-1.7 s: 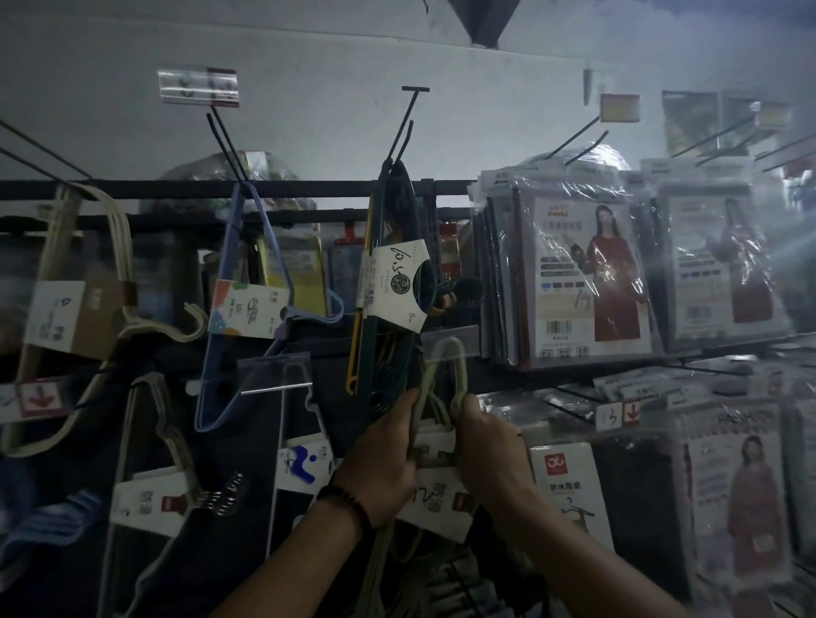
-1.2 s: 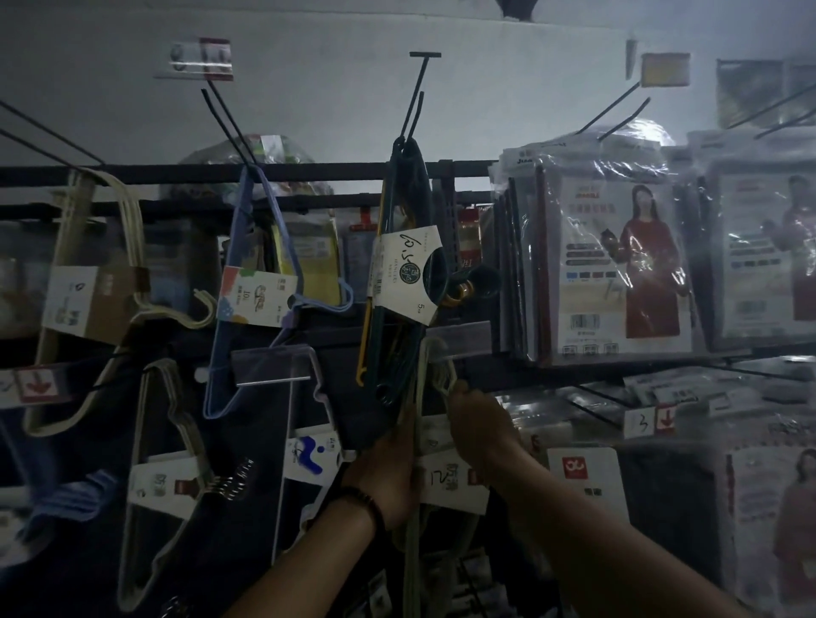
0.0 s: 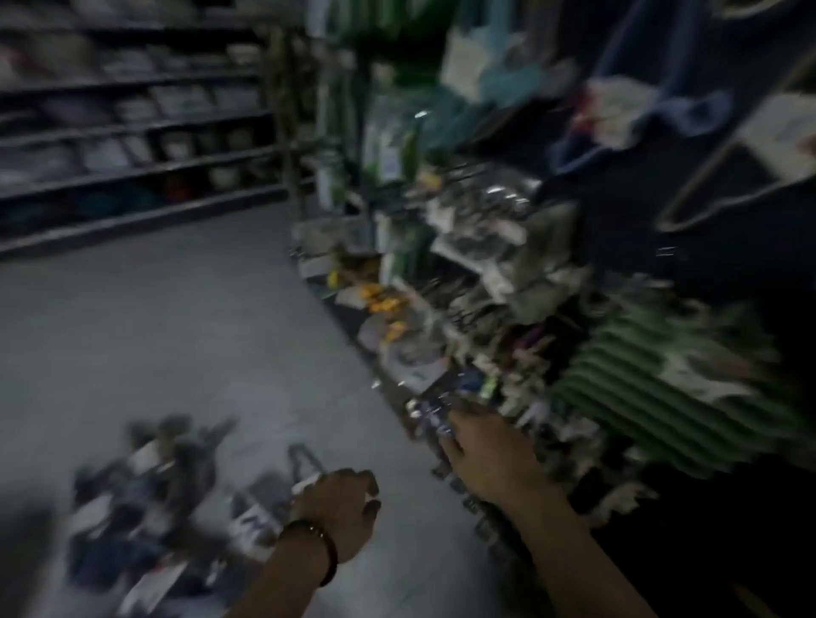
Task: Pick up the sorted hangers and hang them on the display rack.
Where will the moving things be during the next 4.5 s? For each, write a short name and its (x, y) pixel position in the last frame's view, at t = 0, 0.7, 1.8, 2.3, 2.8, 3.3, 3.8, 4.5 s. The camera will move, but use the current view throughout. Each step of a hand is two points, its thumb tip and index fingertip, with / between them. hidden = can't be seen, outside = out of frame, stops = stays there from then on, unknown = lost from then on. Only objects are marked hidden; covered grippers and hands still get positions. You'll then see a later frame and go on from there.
pink hanger pack with blue logo: hidden (211, 480) (246, 515) (222, 422) (244, 342) (340, 322) (592, 353) outside
left hand: (380, 499)/(377, 492) (219, 538)/(222, 538) (250, 534)/(249, 535) (202, 436)/(194, 431) (198, 325)/(195, 288) (314, 249)/(323, 257) (602, 276)/(606, 269) outside
right hand: (443, 430)/(454, 432) (261, 489)/(265, 488) (265, 526)/(264, 523) (204, 397)/(197, 368) (217, 321)/(226, 301) (318, 289)/(349, 300) (687, 297)/(707, 335) outside

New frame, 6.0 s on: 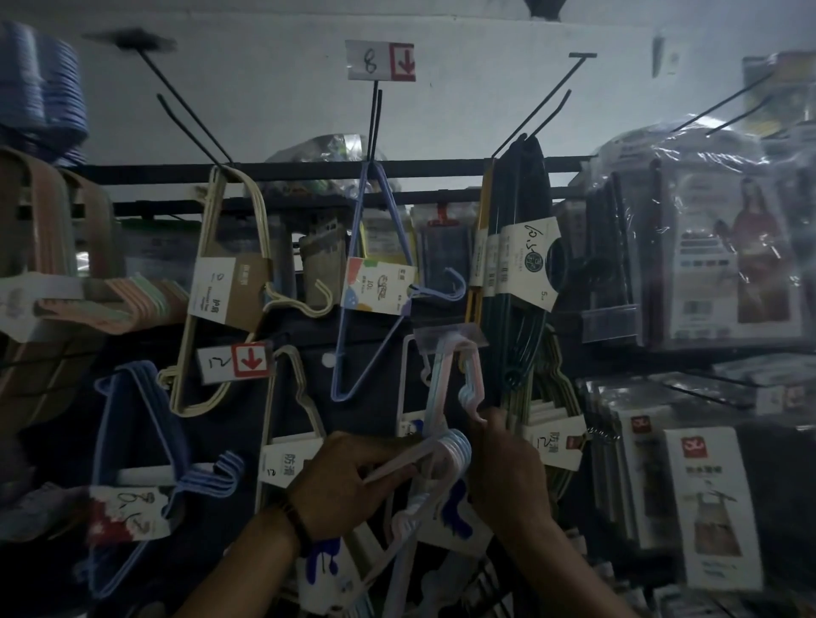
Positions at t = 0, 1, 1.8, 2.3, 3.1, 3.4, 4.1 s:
pink hanger pack with blue logo: (450, 497) (424, 457) hidden hidden hidden hidden hidden
pink hanger pack with blue logo: (357, 554) (353, 557) (420, 520) (435, 495) (435, 486) (437, 485) (425, 459)
left hand: (410, 462)/(425, 445) (378, 449)/(386, 452) (442, 422)/(432, 403) (430, 477)/(424, 411) (424, 482)/(415, 426) (424, 473)/(416, 413) (352, 576)/(352, 567)
right hand: (467, 447)/(471, 422) (436, 425)/(439, 402) (448, 455)/(454, 443) (464, 440)/(468, 407) (450, 421)/(453, 413) (450, 405)/(452, 403) (437, 436)/(454, 415)

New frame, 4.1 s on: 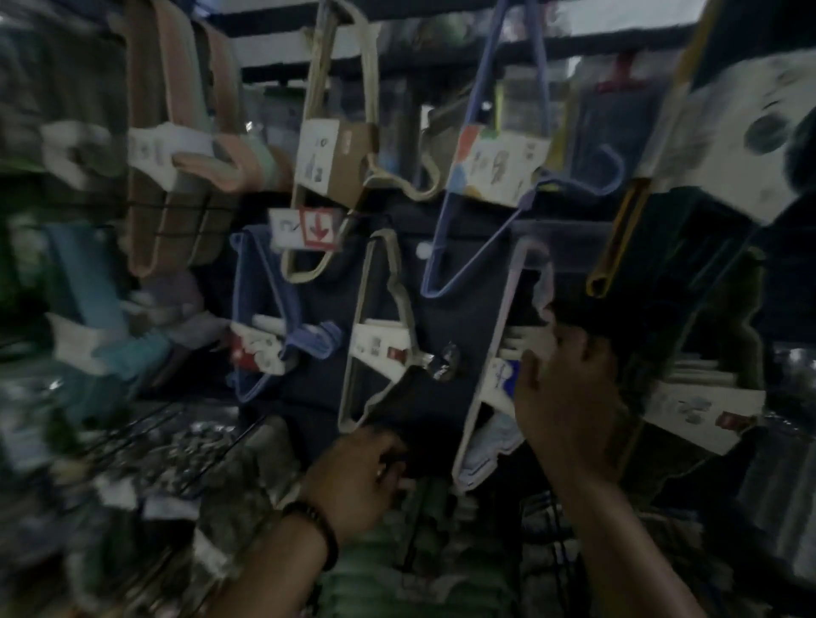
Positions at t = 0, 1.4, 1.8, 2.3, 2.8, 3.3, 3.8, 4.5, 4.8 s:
right hand: (529, 360)/(558, 342) outside outside outside outside outside outside (248, 574)/(242, 524) (373, 537)/(366, 502)

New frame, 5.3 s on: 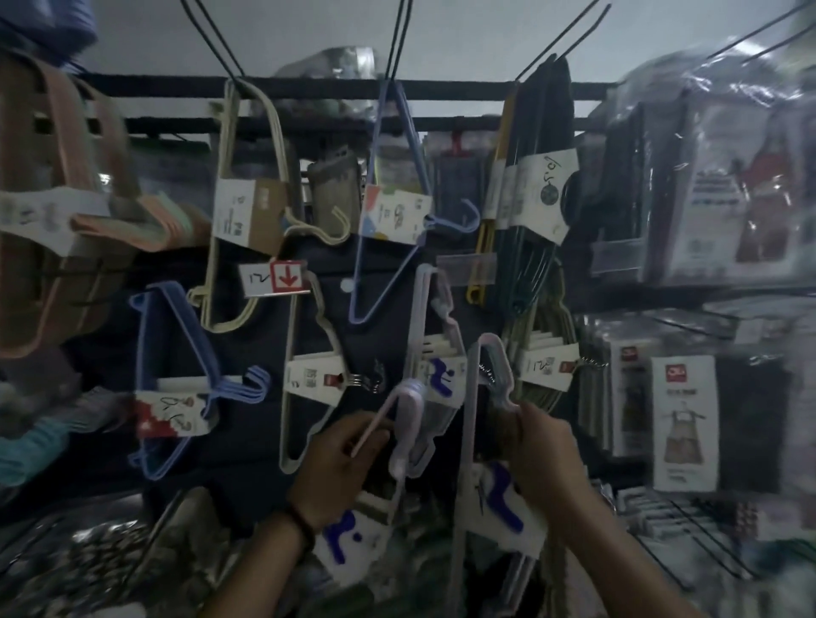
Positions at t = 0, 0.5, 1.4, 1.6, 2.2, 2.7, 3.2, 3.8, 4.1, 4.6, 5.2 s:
pink hanger pack with blue logo: (497, 497) (485, 421) (461, 392) (457, 385) hidden hidden hidden hidden hidden hidden hidden
pink hanger pack with blue logo: (357, 525) (396, 483) (404, 465) (396, 453) (419, 439) (461, 410) (455, 399) (462, 401) (463, 396) stops
left hand: (383, 431)/(394, 427) (444, 392)/(460, 382) (438, 379)/(454, 353) (415, 368)/(434, 345) (419, 350)/(426, 348) (454, 374)/(450, 326) (445, 377)/(445, 333) (453, 384)/(448, 345) (454, 379)/(448, 339) (438, 372)/(440, 337) (380, 526)/(381, 508)
right hand: (513, 417)/(512, 436) (479, 362)/(480, 344) (456, 354)/(458, 340) (460, 341)/(458, 332) (441, 378)/(442, 368) (480, 351)/(480, 349) (476, 350)/(483, 327) (477, 367)/(486, 341) (481, 359)/(481, 332) (473, 346)/(462, 323) (424, 460)/(424, 463)

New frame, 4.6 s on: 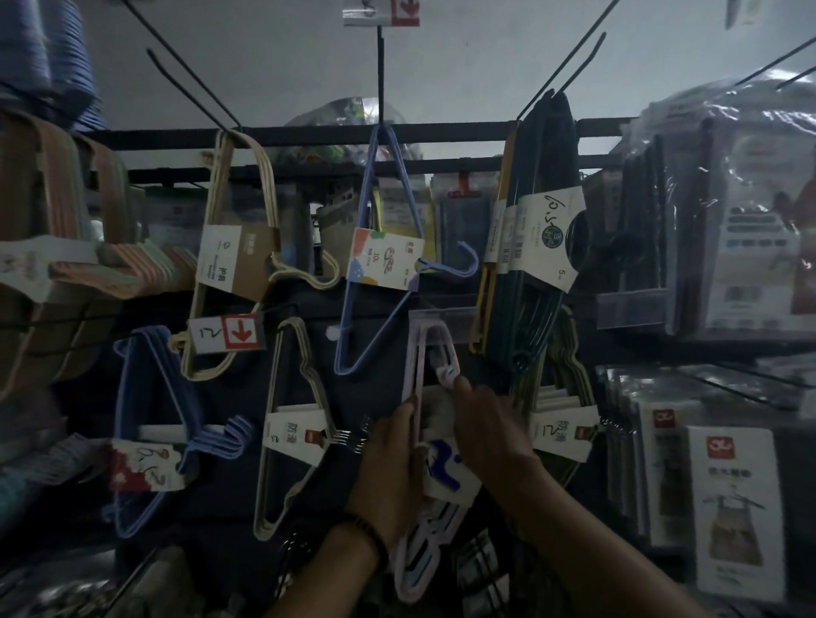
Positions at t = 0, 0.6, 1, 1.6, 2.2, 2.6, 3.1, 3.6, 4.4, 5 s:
pink hanger pack with blue logo: (439, 466) (432, 445) stops
left hand: (420, 439)/(423, 397) outside/(340, 611) unknown
right hand: (463, 408)/(452, 379) (390, 556)/(391, 558) outside unknown

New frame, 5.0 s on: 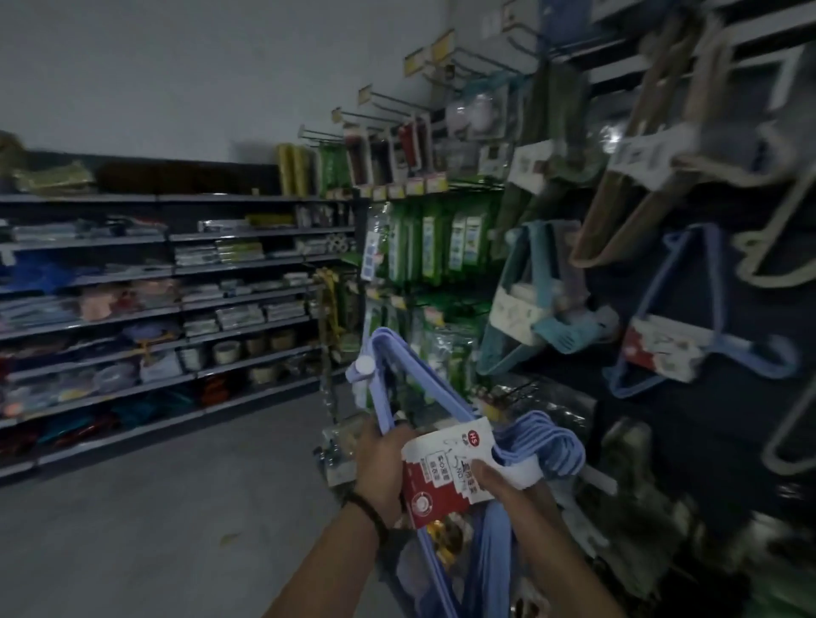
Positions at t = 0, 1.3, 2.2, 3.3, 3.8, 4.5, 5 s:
blue hanger pack with red label: (453, 471) (660, 374) (667, 353) (672, 334) (650, 295) hidden hidden
blue hanger pack with red label: hidden (538, 367) (569, 353) (582, 359) (613, 342) (647, 332) (648, 320)
left hand: (420, 431)/(403, 437) (563, 307)/(569, 303) (613, 304)/(640, 292) (597, 293)/(593, 309) (617, 271)/(622, 278) (646, 306)/(644, 264) (588, 367)/(595, 353)
right hand: (462, 462)/(474, 445) (710, 328)/(725, 314) (686, 310)/(721, 279) (712, 287)/(732, 270) (638, 296)/(679, 250) (691, 295)/(702, 279) (622, 324)/(639, 312)

